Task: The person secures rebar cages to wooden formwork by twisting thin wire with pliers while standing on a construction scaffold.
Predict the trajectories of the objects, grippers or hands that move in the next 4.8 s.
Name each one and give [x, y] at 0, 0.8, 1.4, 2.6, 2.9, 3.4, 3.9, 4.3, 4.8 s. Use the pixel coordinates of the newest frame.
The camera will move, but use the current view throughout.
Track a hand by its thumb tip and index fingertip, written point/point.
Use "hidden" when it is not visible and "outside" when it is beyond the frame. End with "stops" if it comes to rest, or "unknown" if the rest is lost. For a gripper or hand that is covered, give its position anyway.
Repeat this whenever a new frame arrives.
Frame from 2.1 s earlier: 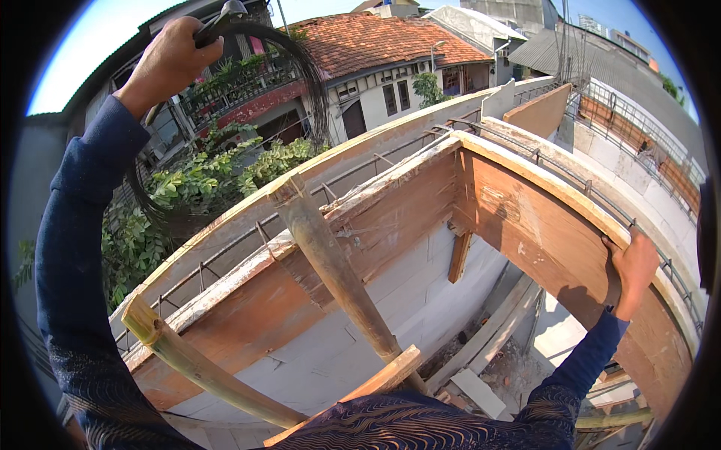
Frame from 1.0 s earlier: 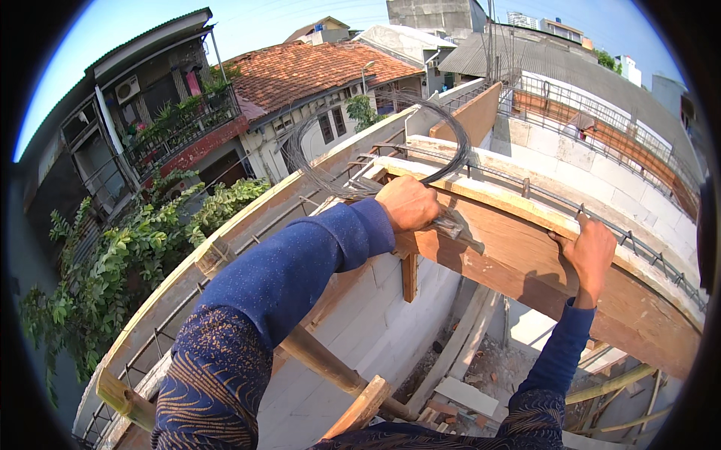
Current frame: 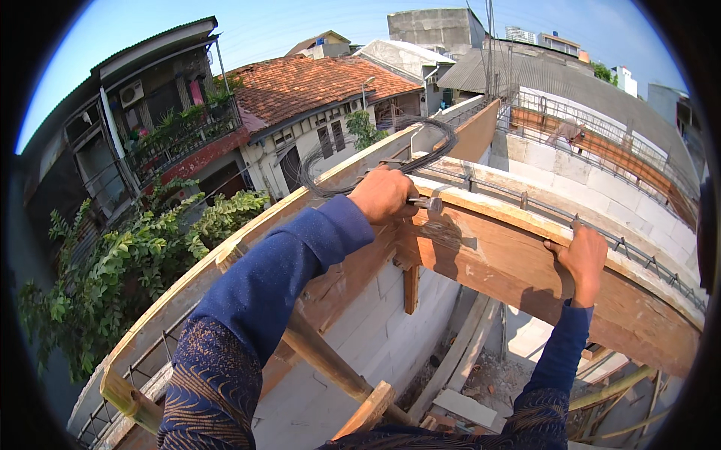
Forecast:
bundle of dark tie wire: [403, 169] [392, 176] [405, 170] [422, 183] [418, 180] [395, 181] [395, 181] [414, 181] [417, 182]
pliers with yellow-marked handles: [417, 202] [396, 209] [406, 206] [365, 147] [336, 160] [348, 180] [387, 170] [448, 155] [433, 166]
left hand: [411, 210]/[407, 205] [385, 205]/[392, 207] [399, 209]/[389, 204] [387, 151]/[374, 167] [351, 115]/[343, 135] [353, 128]/[354, 155] [330, 124]/[364, 155] [389, 170]/[389, 169] [413, 194]/[414, 176]
right hand: [551, 247]/[575, 228] [423, 181]/[429, 166] [455, 143]/[467, 144] [447, 204]/[455, 172] [448, 187]/[455, 160] [403, 189]/[416, 160] [371, 197]/[389, 192] [454, 181]/[462, 164] [452, 186]/[451, 164]

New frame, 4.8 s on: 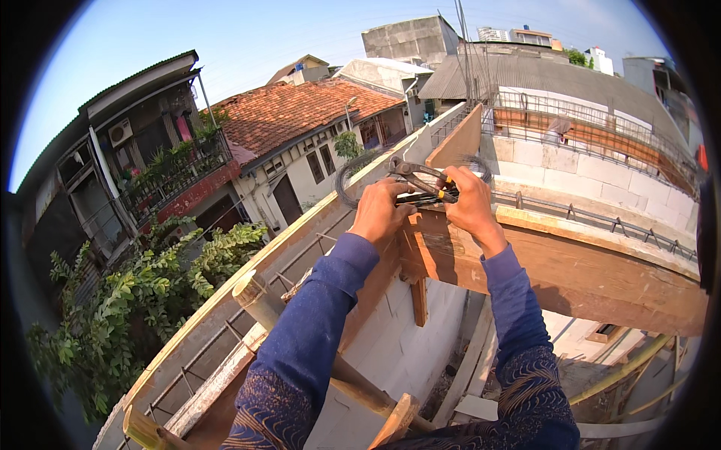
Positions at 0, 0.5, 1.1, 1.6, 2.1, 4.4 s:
pliers with yellow-marked handles: [428, 180] [431, 179] [481, 188] [496, 188] [502, 166] hidden
left hand: [412, 210]/[411, 192] [412, 203]/[412, 190] [408, 211]/[406, 197] [406, 186]/[395, 192] [432, 214]/[432, 199] [129, 421]/[129, 418]
right hand: [448, 197]/[445, 176] [454, 191]/[449, 174] [489, 205]/[484, 190] [485, 201]/[490, 188] [505, 180]/[509, 174] [270, 312]/[261, 297]

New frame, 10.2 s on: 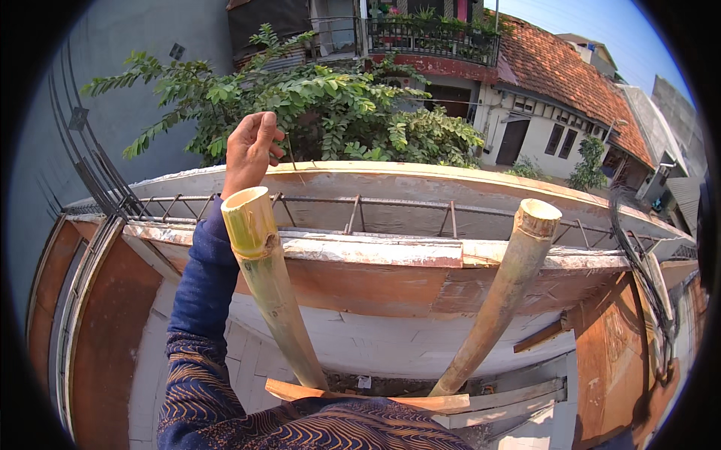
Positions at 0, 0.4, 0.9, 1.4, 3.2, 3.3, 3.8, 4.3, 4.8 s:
pliers with yellow-marked handles: hidden hidden [578, 398] [448, 422] [689, 265] [692, 266] [674, 349] [666, 358] [663, 367]
single thin wire strand: [291, 155] [351, 226] [478, 371] [514, 365] [320, 311] [531, 219] [552, 160] [495, 169] [469, 289]
left hand: [268, 113]/[276, 117] [170, 135]/[171, 114] [494, 355]/[494, 340] [559, 305]/[560, 320] [217, 177]/[240, 154] [217, 176]/[241, 155] [231, 176]/[270, 188] [231, 183]/[263, 196] [242, 189]/[281, 187]

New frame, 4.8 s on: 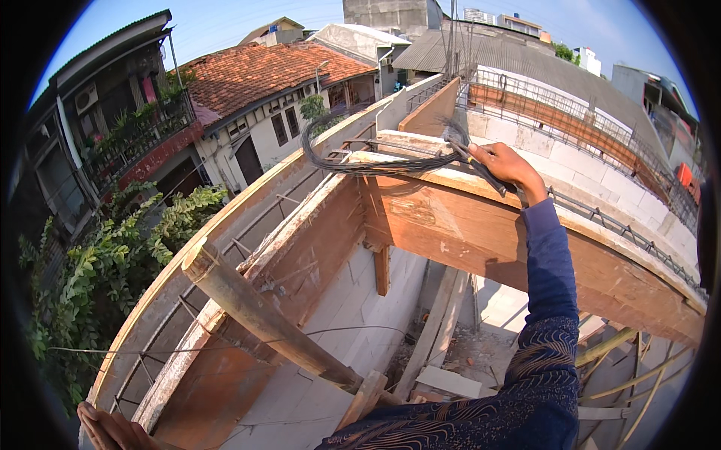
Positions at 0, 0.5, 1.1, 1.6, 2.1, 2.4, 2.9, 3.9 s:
single thin wire strand: [225, 346] [221, 429] [335, 297] [322, 340] [342, 306] [351, 266] [353, 214] [336, 199]
left hand: [82, 420]/[87, 404] [109, 414]/[117, 404] [272, 398]/[286, 403] [304, 372]/[267, 341] [333, 318]/[330, 309] [337, 279]/[325, 286] [316, 241]/[311, 229] [309, 237]/[304, 219]
right hand: [469, 147]/[486, 160] [409, 284]/[370, 247] [397, 233]/[350, 233] [354, 276]/[333, 313] [359, 285]/[343, 300] [377, 252]/[368, 243] [387, 226]/[382, 225] [349, 198]/[351, 194]

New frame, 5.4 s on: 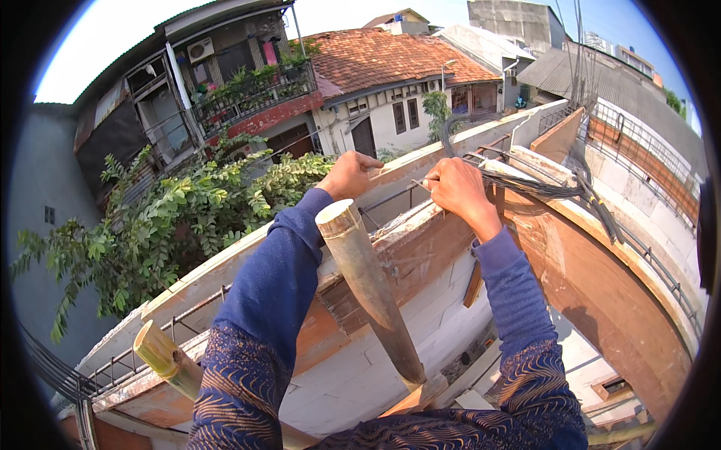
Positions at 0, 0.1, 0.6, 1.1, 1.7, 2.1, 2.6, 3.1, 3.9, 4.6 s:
single thin wire strand: [408, 178] [403, 175] [397, 168] [475, 168] [389, 172] [390, 174] [387, 174] [389, 174] [389, 173] [381, 168]
left hand: [369, 177]/[378, 167] [378, 174]/[386, 166] [390, 172]/[390, 168] [428, 204]/[422, 205] [370, 174]/[369, 172] [369, 174]/[370, 173] [371, 174]/[371, 173] [371, 174]/[372, 173] [371, 174]/[372, 173] [372, 160]/[368, 173]
right hand: [429, 181]/[431, 181] [428, 179]/[429, 178] [418, 175]/[413, 167] [553, 97]/[528, 93] [415, 177]/[417, 179] [411, 177]/[412, 180] [408, 181]/[410, 182] [409, 181]/[411, 182] [408, 181]/[411, 183] [395, 178]/[400, 174]

